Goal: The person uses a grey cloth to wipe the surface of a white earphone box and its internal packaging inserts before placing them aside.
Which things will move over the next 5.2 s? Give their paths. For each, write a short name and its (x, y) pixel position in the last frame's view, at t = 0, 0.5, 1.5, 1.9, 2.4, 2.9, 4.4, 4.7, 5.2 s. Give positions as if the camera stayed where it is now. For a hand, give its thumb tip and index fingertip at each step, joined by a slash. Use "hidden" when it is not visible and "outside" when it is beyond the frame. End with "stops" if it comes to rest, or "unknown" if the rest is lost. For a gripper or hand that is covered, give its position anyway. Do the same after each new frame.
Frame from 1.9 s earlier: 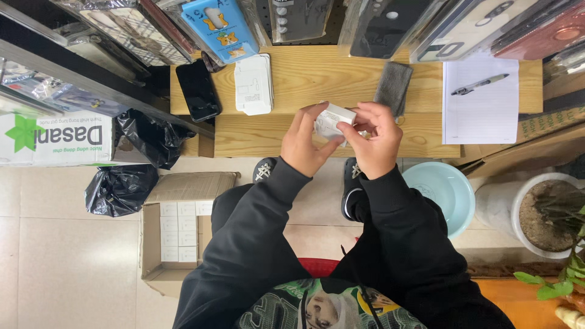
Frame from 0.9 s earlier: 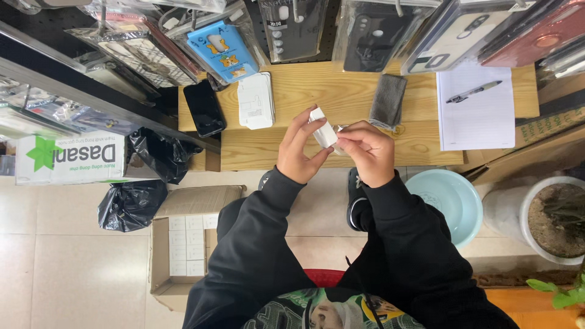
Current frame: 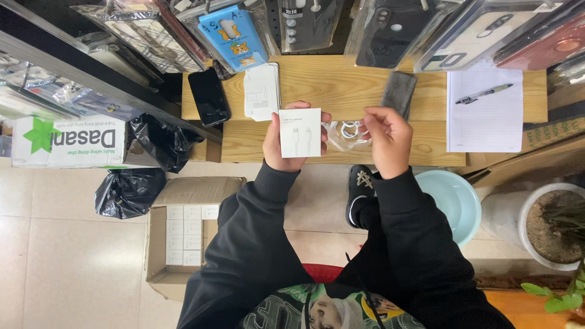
small white cable box: (300, 133) (328, 145) (301, 124) (319, 130) (309, 127) (319, 134) (320, 133) (295, 127) (326, 133)
folded grey cloth: (399, 93) (399, 93) (376, 123) (353, 117) (309, 143) (342, 120) (322, 144) (306, 155) (343, 145)
coiled white cable in clear plastic bag: (348, 134) (365, 123) stops
left hand: (274, 115)/(309, 103) (319, 133)/(328, 108) (276, 104)/(308, 94) (301, 111)/(320, 104) (285, 113)/(315, 97) (297, 115)/(318, 103) (299, 123)/(315, 101) (268, 113)/(285, 91) (330, 149)/(329, 118)
right hand: (367, 117)/(366, 111) (322, 155)/(332, 121) (381, 129)/(386, 121) (355, 118)/(359, 115) (307, 159)/(293, 157) (347, 124)/(346, 118) (315, 164)/(309, 158) (306, 179)/(295, 169) (348, 151)/(345, 141)

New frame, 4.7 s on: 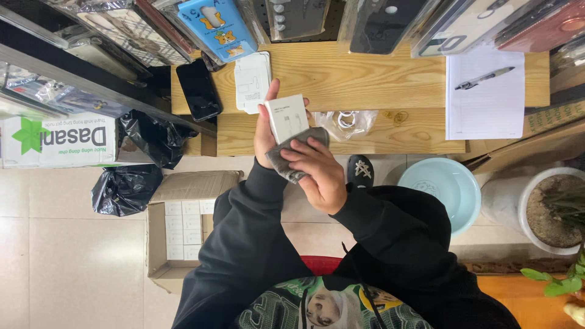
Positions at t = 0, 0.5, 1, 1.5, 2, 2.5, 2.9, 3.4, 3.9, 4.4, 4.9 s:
small white cable box: (288, 120) (319, 126) (324, 137) (321, 140) (330, 139) (308, 132) (310, 134) (292, 118) (319, 129) (290, 113) (323, 130)
folded grey cloth: (297, 152) (336, 142) (352, 122) (339, 134) (348, 122) (339, 125) (329, 131) (326, 153) (340, 116) (324, 136) (344, 116)
left hand: (259, 106)/(276, 82) (324, 143)/(322, 110) (328, 157)/(330, 129) (335, 156)/(326, 130) (324, 155)/(331, 126) (299, 115)/(309, 106) (304, 118)/(309, 110) (279, 107)/(283, 100) (310, 116)/(313, 108) (276, 104)/(279, 95) (309, 117)/(309, 109)
right hand: (299, 175)/(288, 165) (342, 146)/(339, 134) (360, 118)/(360, 110) (345, 139)/(342, 130) (358, 118)/(352, 113) (347, 130)/(349, 119) (331, 138)/(328, 129) (333, 151)/(325, 145) (343, 127)/(342, 114) (332, 137)/(326, 124) (347, 123)/(344, 111)

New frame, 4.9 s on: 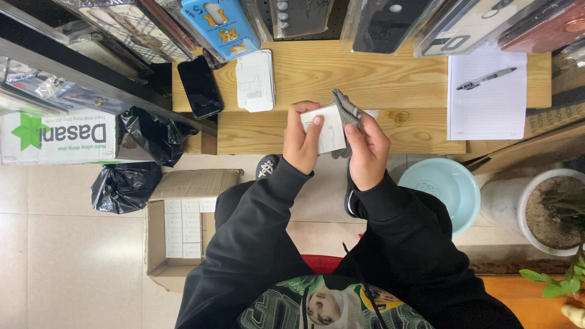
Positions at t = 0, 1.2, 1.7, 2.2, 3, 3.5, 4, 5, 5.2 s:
small white cable box: (324, 129) (295, 98) (316, 112) (292, 98) (300, 103) (320, 114) (330, 120) (316, 110) (319, 115)
folded grey cloth: (346, 115) (317, 133) (342, 120) (314, 142) (349, 124) (354, 124) (367, 116) (345, 127) (356, 120)
left hand: (311, 116)/(311, 108) (297, 108)/(276, 88) (327, 120)/(288, 92) (303, 106)/(258, 79) (310, 111)/(271, 84) (327, 122)/(296, 88) (336, 129)/(310, 96) (314, 115)/(303, 97) (319, 119)/(312, 99)
right hand: (350, 123)/(347, 110) (323, 137)/(321, 121) (347, 123)/(350, 109) (323, 141)/(319, 133) (364, 100)/(363, 99) (350, 108)/(358, 108) (366, 105)/(370, 106) (331, 123)/(346, 117) (341, 115)/(356, 109)

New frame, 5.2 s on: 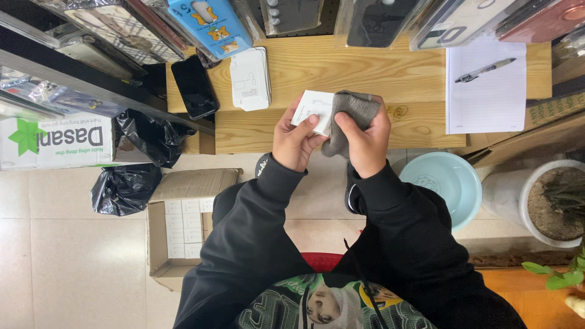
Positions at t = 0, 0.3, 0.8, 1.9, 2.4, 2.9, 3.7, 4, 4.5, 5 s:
small white cable box: (314, 112) (318, 113) (316, 115) (310, 114) (309, 124) (275, 103) (292, 108) (286, 107) (324, 134) (318, 125)
folded grey cloth: (351, 117) (362, 111) (340, 116) (339, 117) (330, 124) (324, 139) (301, 134) (323, 137) (342, 126) (344, 121)
left hand: (314, 117)/(307, 96) (316, 118)/(309, 95) (314, 113)/(314, 100) (303, 111)/(293, 87) (307, 119)/(301, 100) (274, 102)/(271, 82) (269, 105)/(288, 79) (277, 102)/(275, 75) (330, 141)/(328, 124) (327, 131)/(323, 114)
right hand: (336, 112)/(351, 105) (347, 100)/(363, 98) (334, 115)/(339, 110) (339, 123)/(340, 109) (328, 132)/(328, 118) (333, 131)/(334, 123) (288, 161)/(281, 148) (337, 128)/(334, 120) (348, 130)/(338, 116) (351, 129)/(346, 115)

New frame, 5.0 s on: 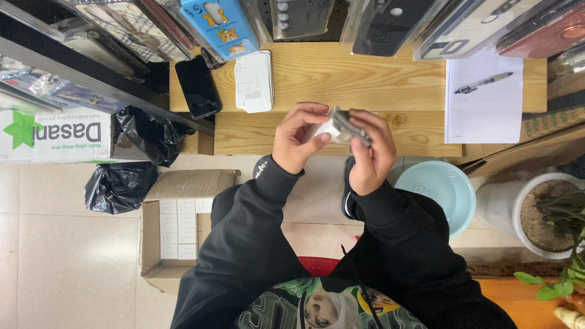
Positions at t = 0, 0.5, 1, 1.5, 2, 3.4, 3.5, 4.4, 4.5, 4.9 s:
small white cable box: (323, 130) (328, 137) (313, 127) (304, 121) (319, 137) (313, 129) (305, 121) (318, 140) (312, 141) (295, 116)
folded grey cloth: (349, 126) (350, 126) (351, 122) (307, 149) (339, 127) (334, 121) (324, 126) (326, 116) (324, 117) (301, 135)
left hand: (331, 135)/(328, 119) (336, 147)/(335, 126) (317, 117)/(309, 96) (299, 105)/(298, 98) (323, 117)/(320, 108) (308, 119)/(307, 100) (297, 113)/(293, 94) (309, 113)/(321, 103) (303, 112)/(316, 101) (270, 103)/(293, 90)
right hand: (356, 135)/(351, 121) (357, 123)/(348, 116) (359, 123)/(354, 114) (315, 152)/(303, 146) (342, 123)/(339, 115) (332, 128)/(334, 117) (322, 135)/(322, 125) (316, 132)/(317, 118) (311, 136)/(311, 122) (292, 161)/(285, 151)

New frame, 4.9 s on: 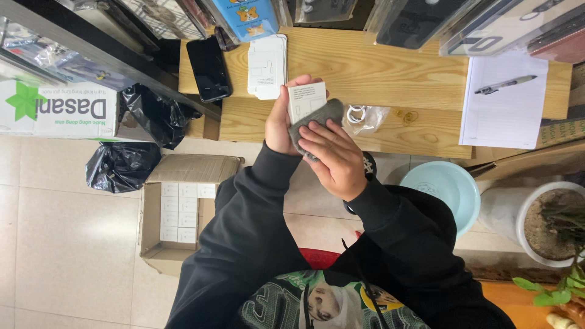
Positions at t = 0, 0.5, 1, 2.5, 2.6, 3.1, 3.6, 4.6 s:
small white cable box: (308, 105) (309, 109) (319, 110) (333, 104) (327, 100) (328, 115) (318, 107) (323, 106)
folded grey cloth: (315, 126) (355, 126) (330, 123) (345, 127) (341, 131) (370, 115) (326, 131) (340, 114)
left hand: (284, 90)/(308, 78) (286, 88)/(309, 72) (300, 101)/(315, 76) (344, 128)/(317, 76) (339, 123)/(311, 73) (317, 107)/(320, 74) (295, 93)/(317, 71) (305, 93)/(325, 74)
right hand: (303, 152)/(298, 141) (374, 116)/(370, 106) (312, 148)/(309, 131) (353, 132)/(352, 111) (351, 135)/(347, 115) (383, 117)/(382, 98) (308, 158)/(303, 143) (318, 129)/(317, 114)

